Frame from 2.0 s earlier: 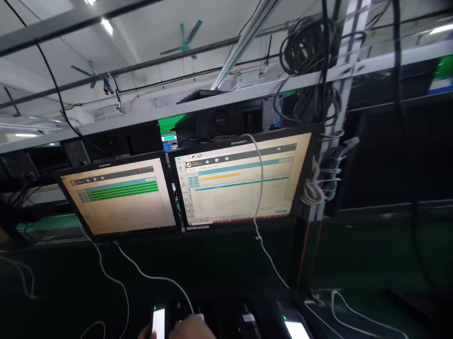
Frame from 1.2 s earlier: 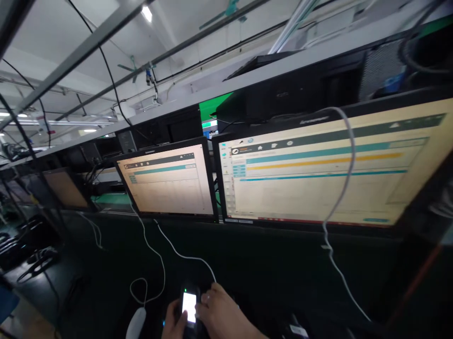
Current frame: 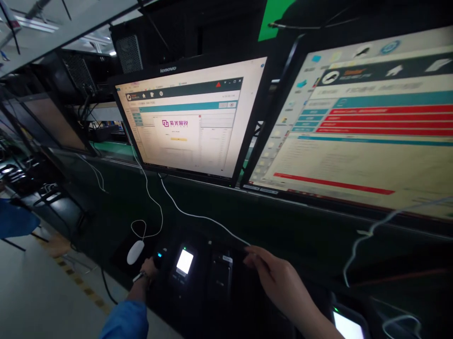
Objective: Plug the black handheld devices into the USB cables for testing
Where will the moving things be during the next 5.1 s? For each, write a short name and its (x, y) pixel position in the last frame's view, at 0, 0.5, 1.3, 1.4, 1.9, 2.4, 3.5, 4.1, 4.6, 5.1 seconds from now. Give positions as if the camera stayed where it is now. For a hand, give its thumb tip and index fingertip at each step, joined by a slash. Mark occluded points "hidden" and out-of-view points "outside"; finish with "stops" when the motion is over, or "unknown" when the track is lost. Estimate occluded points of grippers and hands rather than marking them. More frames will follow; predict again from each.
black handheld device: (222, 278) (222, 278) (222, 278) (222, 278) (222, 278) (222, 278) (222, 278) (250, 295) (237, 296) (223, 283)
white USB cable: (198, 217) (215, 214) (264, 230) (264, 228) (267, 227) (265, 227) (225, 216) (250, 223) (258, 225) (241, 217)
black and teal barcode scanner: (159, 257) (172, 263) (220, 287) (222, 278) (236, 277) (204, 258) (153, 282) hidden hidden hidden
right hand: (250, 254)/(241, 250) (264, 257)/(250, 258) (291, 284)/(265, 257) (286, 281)/(261, 253) (286, 272)/(259, 244) (287, 269)/(262, 242) (269, 262)/(251, 253) (270, 275)/(258, 261) (267, 287)/(250, 274) (241, 281)/(234, 273)

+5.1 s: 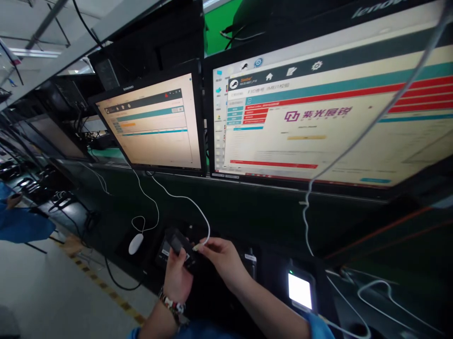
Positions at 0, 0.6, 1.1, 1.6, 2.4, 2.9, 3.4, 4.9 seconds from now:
black handheld device: (180, 248) (178, 244) (183, 243) (190, 242) (199, 228) (202, 231) stops
white USB cable: (306, 203) (306, 203) (306, 203) (306, 203) (306, 203) (306, 203) (310, 193) (309, 197)
left hand: (183, 247)/(181, 237) (184, 244)/(174, 232) (190, 242)/(179, 230) (197, 239)/(186, 229) (203, 229)/(198, 220) (202, 244)/(199, 236) unknown
right hand: (196, 246)/(197, 244) (196, 245)/(197, 245) (199, 245)/(200, 246) (206, 247)/(204, 237) (243, 261)/(238, 243) outside/(360, 317) (329, 313)/(320, 309) (404, 333)/(382, 323)

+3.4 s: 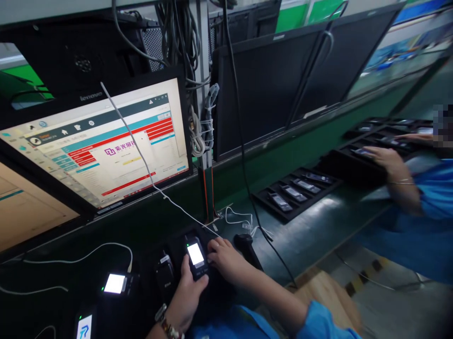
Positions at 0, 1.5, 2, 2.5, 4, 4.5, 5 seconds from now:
black handheld device: (165, 276) (165, 276) (168, 283) (166, 284) (164, 292) stops
black barcode scanner: (244, 245) (244, 245) (231, 255) (205, 274) (222, 243) (244, 239) (241, 242)
right hand: (212, 262)/(210, 264) (238, 238)/(235, 239) unknown

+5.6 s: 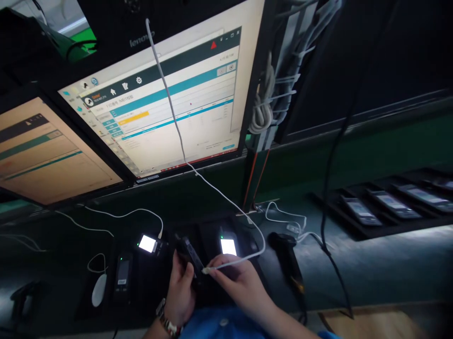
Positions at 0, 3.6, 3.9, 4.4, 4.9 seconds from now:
black handheld device: (149, 245) (149, 245) (148, 252) (136, 265) (155, 275)
black handheld device: (190, 258) (187, 239) stops
white USB cable: (127, 214) (127, 214) (126, 222) (117, 212) (116, 229)
left hand: (188, 261)/(180, 243) (155, 271)/(148, 263) (151, 257)/(152, 248) (134, 267)/(135, 260) (148, 271)/(146, 257)
right hand: (206, 267)/(211, 270) (168, 249)/(159, 250) (161, 240)/(160, 244) (149, 233)/(150, 241) (157, 240)/(152, 242)

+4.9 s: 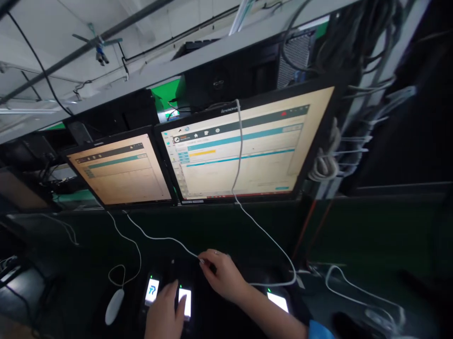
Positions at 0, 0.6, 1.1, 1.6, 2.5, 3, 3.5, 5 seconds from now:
black handheld device: (185, 303) (188, 312) stops
black handheld device: (277, 302) (280, 307) outside (198, 290) (185, 293) (179, 291) (179, 286) (183, 271)
white USB cable: (160, 238) (168, 236) (165, 237) (151, 244) (141, 248) (138, 248) (144, 241) (146, 239)
black and teal barcode scanner: hidden hidden hidden hidden (139, 309) outside (161, 321) hidden
left hand: (184, 294)/(180, 279) (204, 277)/(203, 265) (206, 282)/(204, 266) (184, 293)/(183, 268) (137, 326)/(134, 330) (89, 329)/(91, 299) outside/(146, 322) unknown
right hand: (200, 262)/(194, 262) (274, 324)/(280, 293) outside/(287, 312) (200, 302)/(183, 276) (186, 260)/(171, 271) (180, 267)/(169, 273) (181, 282)/(171, 284) (183, 256)/(178, 261)

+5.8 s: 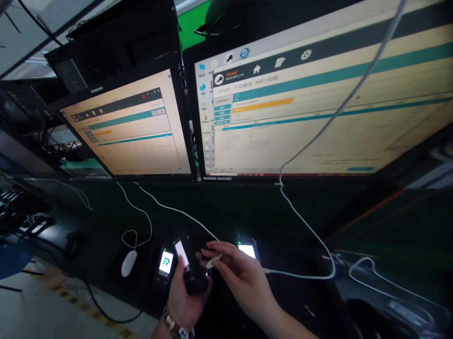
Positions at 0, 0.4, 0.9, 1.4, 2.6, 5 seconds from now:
left hand: (184, 255)/(194, 254) (190, 260)/(201, 258) (190, 256)/(190, 249) (186, 258)/(192, 252) (183, 257)/(181, 247) (193, 264)/(192, 261)
right hand: (211, 257)/(207, 245) (208, 264)/(201, 252) (206, 260)/(199, 246) (203, 259)/(209, 253) (205, 260)/(208, 269) (300, 276)/(276, 271)

